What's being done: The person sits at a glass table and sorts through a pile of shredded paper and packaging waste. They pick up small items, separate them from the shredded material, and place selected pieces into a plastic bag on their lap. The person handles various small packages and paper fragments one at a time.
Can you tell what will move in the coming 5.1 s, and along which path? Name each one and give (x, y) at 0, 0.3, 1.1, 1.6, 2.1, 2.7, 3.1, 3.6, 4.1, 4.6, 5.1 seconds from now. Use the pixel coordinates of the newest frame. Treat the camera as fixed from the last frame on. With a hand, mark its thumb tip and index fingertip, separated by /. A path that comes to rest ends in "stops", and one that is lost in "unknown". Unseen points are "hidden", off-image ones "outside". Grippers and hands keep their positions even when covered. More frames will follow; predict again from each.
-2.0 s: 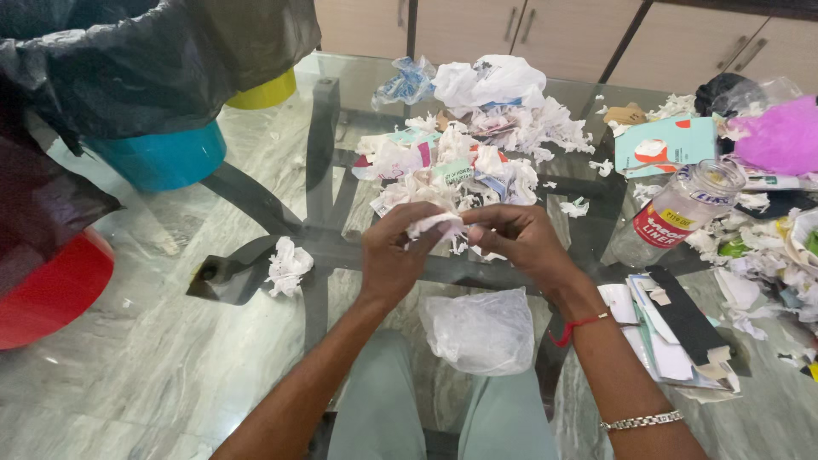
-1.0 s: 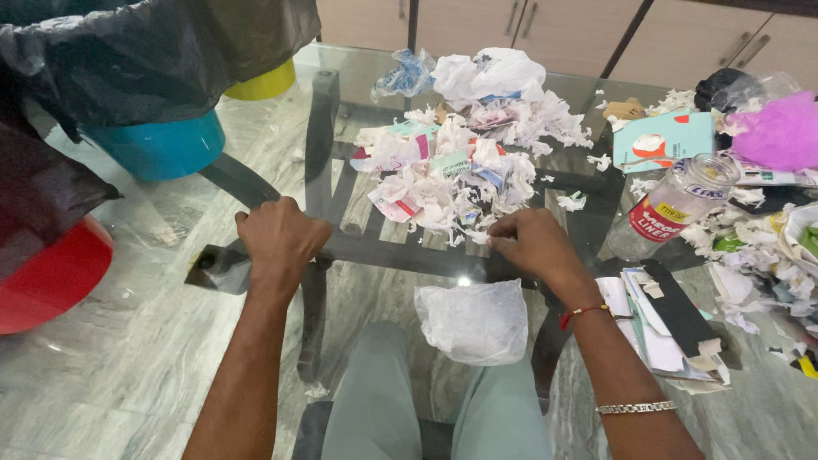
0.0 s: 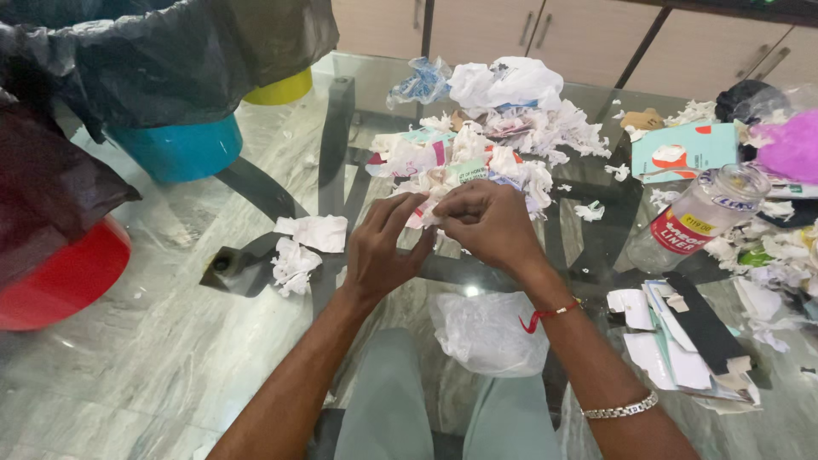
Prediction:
small white paper shred: hidden hidden hidden (476, 220) (462, 210) (437, 218) (431, 216) hidden hidden hidden hidden
white and green paper scrap: (589, 211) (589, 211) (589, 211) (589, 211) (589, 211) (589, 211) (589, 211) (568, 215) (550, 219) (535, 222) (466, 219)
left hand: (430, 227)/(422, 196) (424, 228)/(429, 208) (344, 235)/(333, 224) (330, 236)/(312, 213) (360, 219)/(364, 199) (421, 243)/(412, 207) (428, 240)/(429, 220) (351, 208)/(356, 196) (336, 231)/(336, 218) (337, 224)/(337, 204) (393, 232)/(391, 212)
right hand: (443, 221)/(441, 212) (442, 223)/(442, 213) (460, 250)/(452, 244) (460, 225)/(457, 210) (470, 208)/(470, 192) (440, 229)/(444, 209) (439, 229)/(437, 209) (544, 201)/(553, 168) (564, 227)/(572, 199) (537, 222)/(539, 214) (468, 229)/(476, 215)

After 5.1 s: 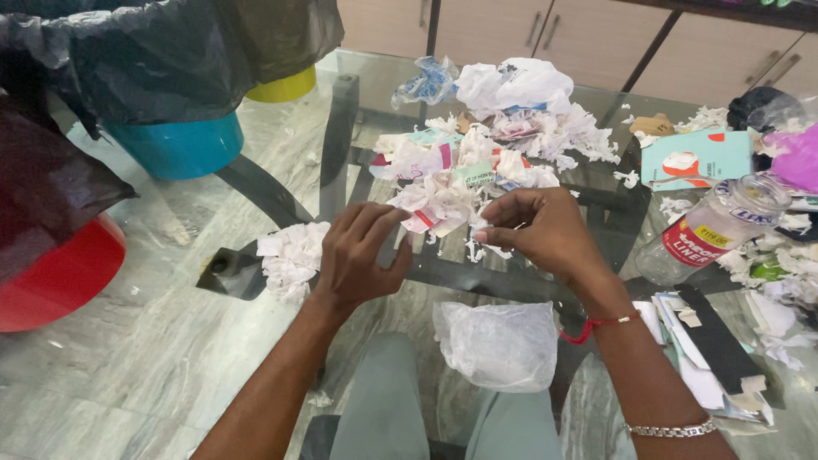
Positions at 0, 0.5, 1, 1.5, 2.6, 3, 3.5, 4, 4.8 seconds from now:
white and green paper scrap: (479, 226) (438, 242) (437, 238) hidden hidden hidden hidden hidden hidden
small crumpled paper shred: hidden hidden hidden (489, 220) (495, 217) (440, 230) (369, 211) hidden hidden
left hand: (404, 237)/(403, 217) (434, 256)/(423, 226) (423, 247)/(425, 234) (332, 224)/(322, 219) (381, 217)/(380, 204) (440, 242)/(440, 212) (369, 207)/(372, 199) (339, 221)/(321, 230) (358, 211)/(358, 204)
right hand: (481, 237)/(490, 221) (439, 253)/(448, 239) (444, 234)/(438, 227) (498, 229)/(495, 213) (509, 218)/(511, 207) (450, 236)/(456, 225) (492, 218)/(492, 194) (486, 241)/(487, 197) (531, 182)/(525, 180)

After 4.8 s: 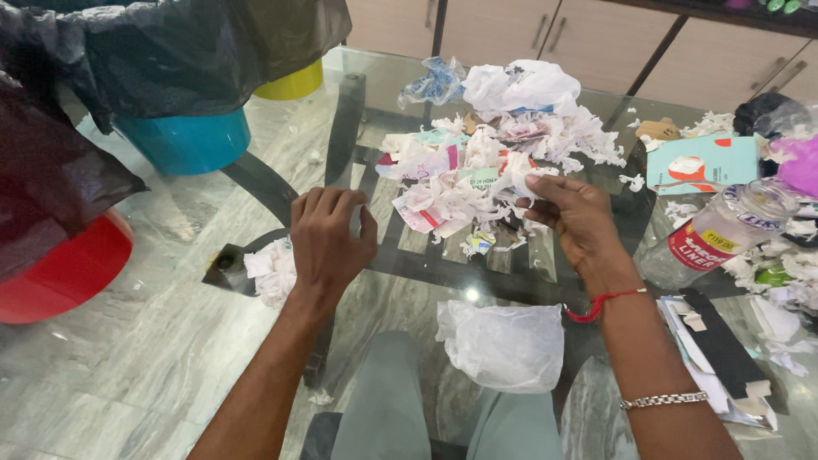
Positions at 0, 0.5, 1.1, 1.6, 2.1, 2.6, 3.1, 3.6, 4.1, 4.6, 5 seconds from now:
red Boost sachet: (421, 215) (421, 215) (421, 215) (421, 215) (421, 215) (421, 215) (421, 215) (462, 149) (461, 149) (435, 237) (501, 274)
small white paper wad: (521, 183) (436, 222) (381, 225) (340, 227) (331, 230) hidden hidden hidden hidden hidden hidden
yellow and blue printed scrap: (479, 241) (479, 241) (477, 242) (486, 218) (431, 237) (364, 242) hidden hidden hidden hidden hidden
left hand: (362, 209)/(362, 201) (435, 232)/(443, 209) (353, 224)/(353, 212) (348, 229)/(344, 210) (439, 258)/(436, 210) (362, 242)/(358, 235) (371, 228)/(371, 223) (372, 216)/(372, 212) (390, 218)/(383, 193) (420, 238)/(416, 209) (454, 333)/(468, 248)
right hand: (535, 182)/(529, 179) (456, 236)/(455, 227) (477, 254)/(466, 228) (488, 233)/(486, 211) (446, 245)/(441, 216) (470, 250)/(468, 228) (470, 254)/(436, 231) (487, 196)/(473, 164) (498, 195)/(493, 174) (462, 231)/(463, 193) (503, 285)/(503, 270)

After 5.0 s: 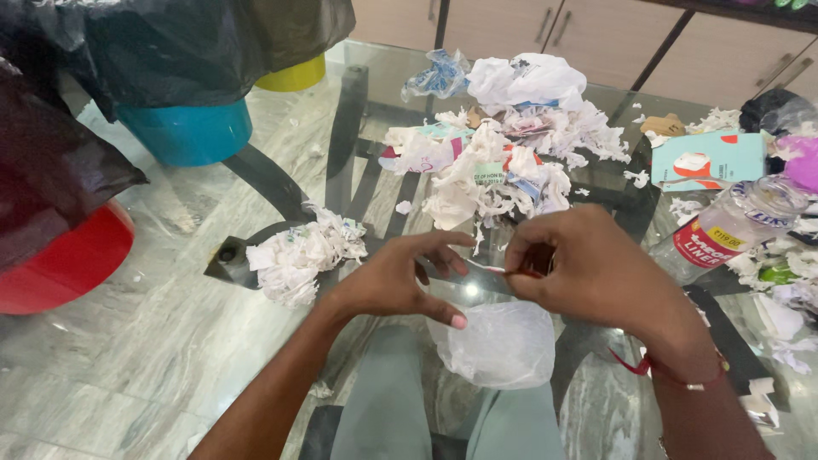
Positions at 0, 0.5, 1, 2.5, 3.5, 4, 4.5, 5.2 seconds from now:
red Boost sachet: (509, 268) (489, 342) stops
white card with printed label: (450, 204) (450, 204) (450, 204) (450, 204) (450, 204) (450, 204) (450, 204) (470, 190)
left hand: (459, 327)/(474, 242) (457, 325)/(471, 270) (452, 319)/(468, 272) (410, 221)/(408, 205) (404, 237)/(402, 221) stops
right hand: (510, 280)/(510, 264) (500, 387)/(493, 345) (498, 343)/(471, 327) (493, 322)/(489, 294) (494, 274)/(473, 215) (493, 267)/(472, 210) (493, 268)/(461, 207) (481, 236)/(494, 192)

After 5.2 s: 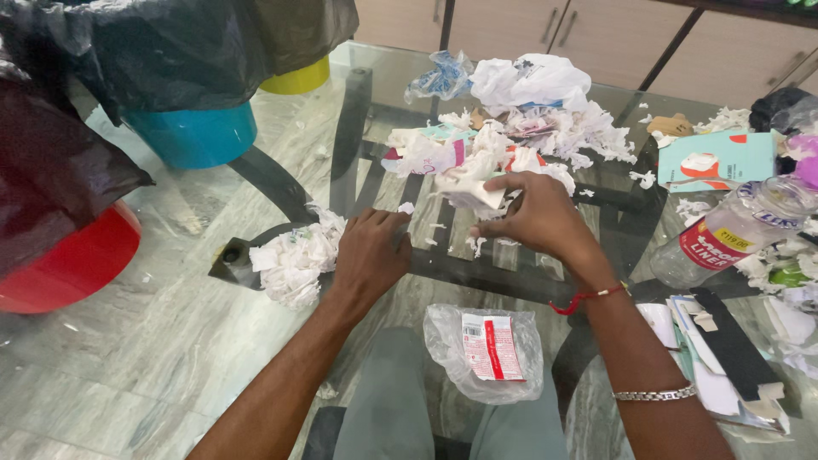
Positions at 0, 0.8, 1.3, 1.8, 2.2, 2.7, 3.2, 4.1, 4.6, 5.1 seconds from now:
white card with printed label: (470, 192) (549, 138) (536, 161) (448, 217) (385, 189) (322, 218) (316, 221) (295, 231) stops
crumpled white tissue piece: hidden hidden hidden hidden hidden hidden hidden (491, 149) (467, 191) (417, 220)
left hand: (404, 238)/(407, 219) (404, 239)/(406, 219) (414, 229)/(410, 207) (447, 236)/(434, 200) (374, 206)/(370, 203) (310, 215)/(323, 214) (369, 225)/(356, 188) (354, 202)/(355, 182) (425, 234)/(418, 183) (390, 227)/(417, 198)
right hand: (482, 238)/(495, 193) (571, 146)/(558, 161) (553, 150)/(552, 164) (468, 221)/(466, 160) (484, 202)/(494, 160) (515, 214)/(510, 178) (494, 223)/(482, 187) (505, 187)/(510, 152) (490, 198)/(491, 184) (463, 220)/(459, 206)

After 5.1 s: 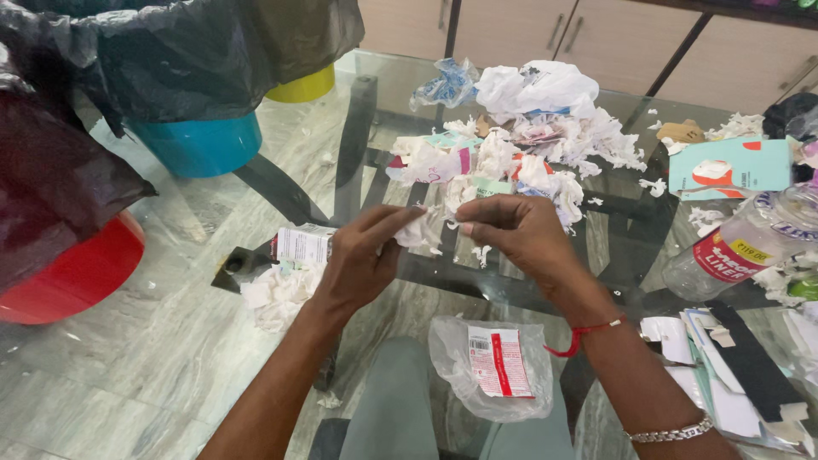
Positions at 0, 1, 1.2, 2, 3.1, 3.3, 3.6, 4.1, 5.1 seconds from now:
white card with printed label: (304, 247) (329, 229) (326, 235) (319, 229) (404, 240) (424, 258) (509, 229) (745, 288) hidden
left hand: (392, 237)/(419, 208) (326, 238)/(331, 216) (328, 242)/(332, 231) (334, 245)/(313, 199) (365, 229)/(405, 185) (394, 241)/(425, 201) (397, 223)/(410, 201) (389, 219)/(407, 205) (386, 226)/(407, 209)
right hand: (466, 230)/(463, 216) (489, 250)/(478, 231) (491, 243)/(483, 217) (484, 227)/(486, 209) (418, 293)/(425, 243) (416, 303)/(422, 255) (486, 289)/(513, 227) (725, 302)/(750, 284) (764, 354)/(775, 339)

